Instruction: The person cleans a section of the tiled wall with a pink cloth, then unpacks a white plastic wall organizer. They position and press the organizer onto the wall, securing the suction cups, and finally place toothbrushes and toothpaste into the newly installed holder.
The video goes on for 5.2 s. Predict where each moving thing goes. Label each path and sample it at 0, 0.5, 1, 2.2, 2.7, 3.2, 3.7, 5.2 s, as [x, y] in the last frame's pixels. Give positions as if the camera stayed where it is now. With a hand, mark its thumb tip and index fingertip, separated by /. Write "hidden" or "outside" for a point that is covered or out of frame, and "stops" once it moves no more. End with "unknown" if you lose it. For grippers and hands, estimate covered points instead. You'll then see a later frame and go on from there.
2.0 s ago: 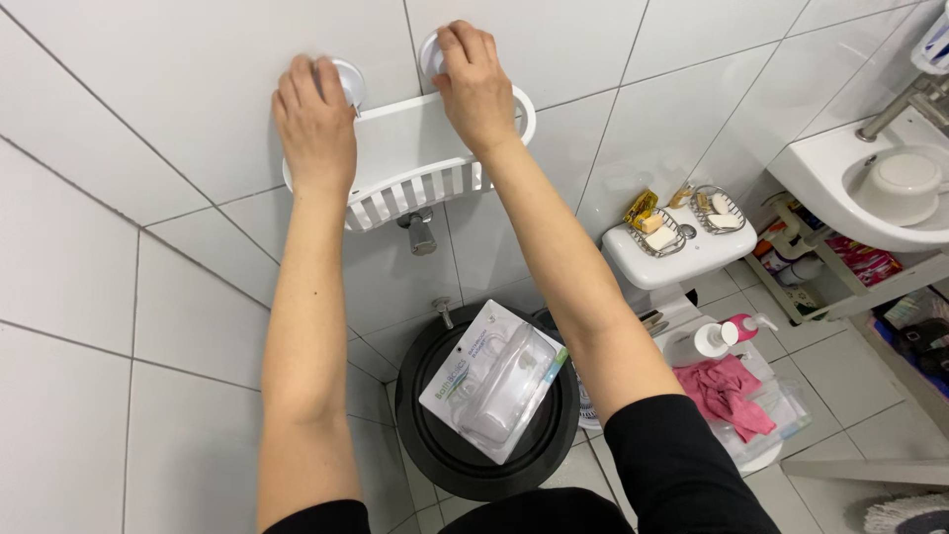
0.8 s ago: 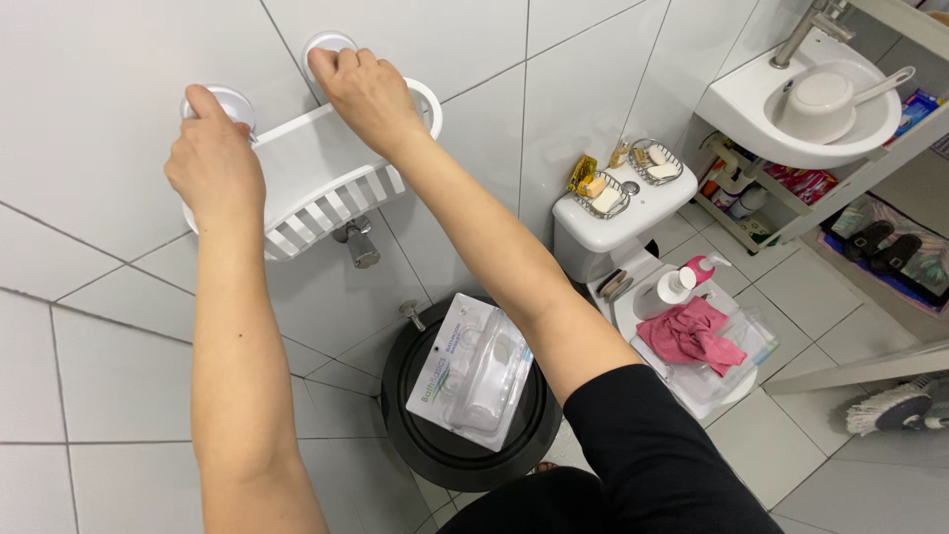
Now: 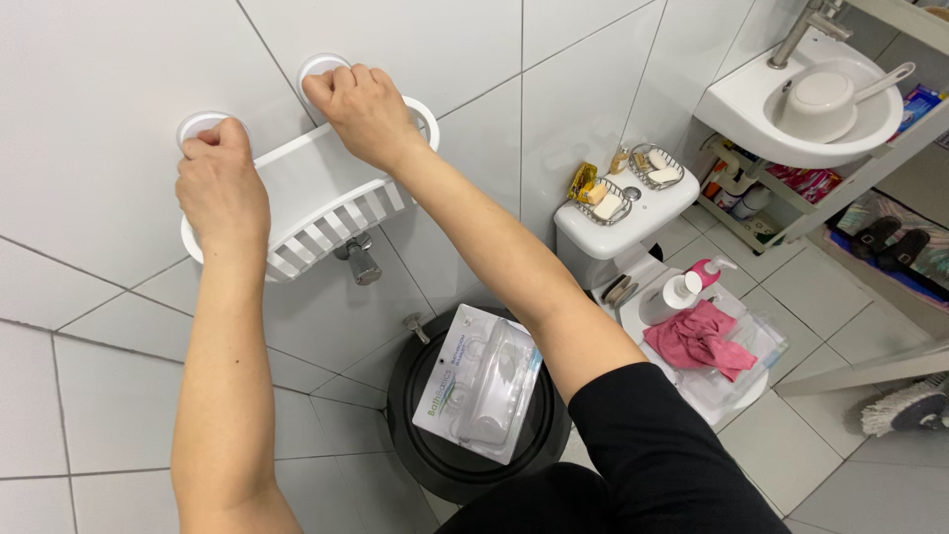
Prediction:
left hand: [220, 156]/[213, 144] [226, 162]/[216, 140] [226, 158]/[220, 142] [223, 153]/[222, 142] [252, 156]/[200, 121] [464, 413]/[449, 393] [577, 494]/[562, 478] [827, 448]/[809, 428]
right hand: [349, 97]/[332, 92] [351, 100]/[333, 90] [350, 98]/[334, 88] [346, 97]/[335, 84] [360, 154]/[363, 96] [593, 432]/[601, 406] [644, 457]/[638, 437] [883, 446]/[873, 434]

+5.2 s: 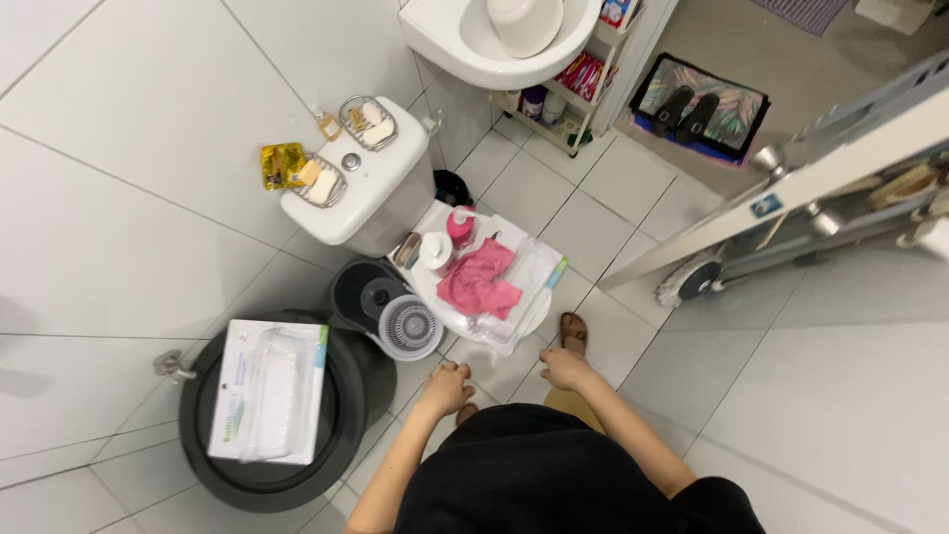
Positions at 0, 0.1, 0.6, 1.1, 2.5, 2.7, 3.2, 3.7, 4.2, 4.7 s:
left hand: [472, 393]/[468, 376] [492, 373]/[485, 357] [572, 303]/[564, 290] [611, 175]/[610, 160] outside outside outside outside outside outside
right hand: [543, 373]/[544, 361] [555, 349]/[555, 337] [582, 268]/[578, 256] [624, 167]/[622, 146] outside outside outside outside outside outside

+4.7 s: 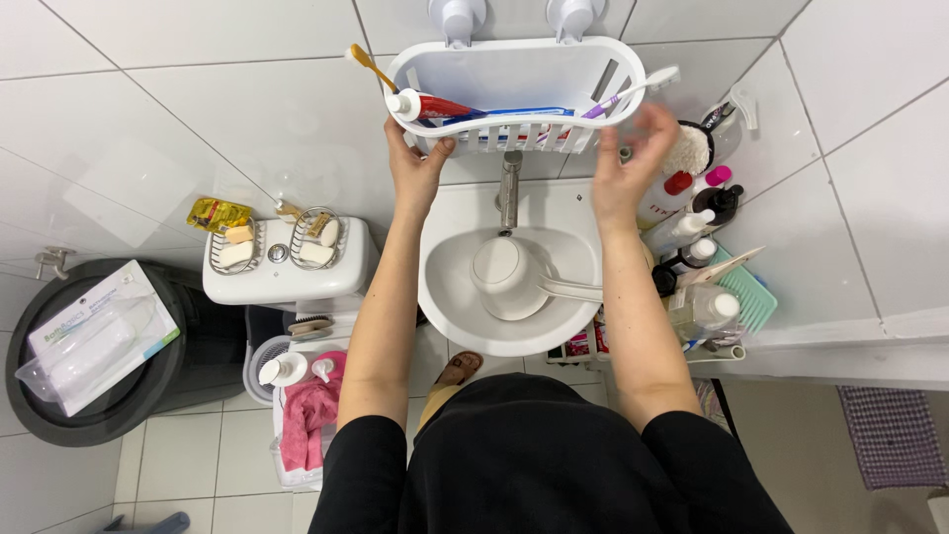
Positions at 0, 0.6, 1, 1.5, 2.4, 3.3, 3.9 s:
right hand: [600, 124]/[635, 105] [458, 31]/[447, 22] [457, 24]/[446, 7] [456, 19]/[455, 19] [456, 29]/[446, 21] [457, 33]/[451, 23] [465, 47]/[446, 38]

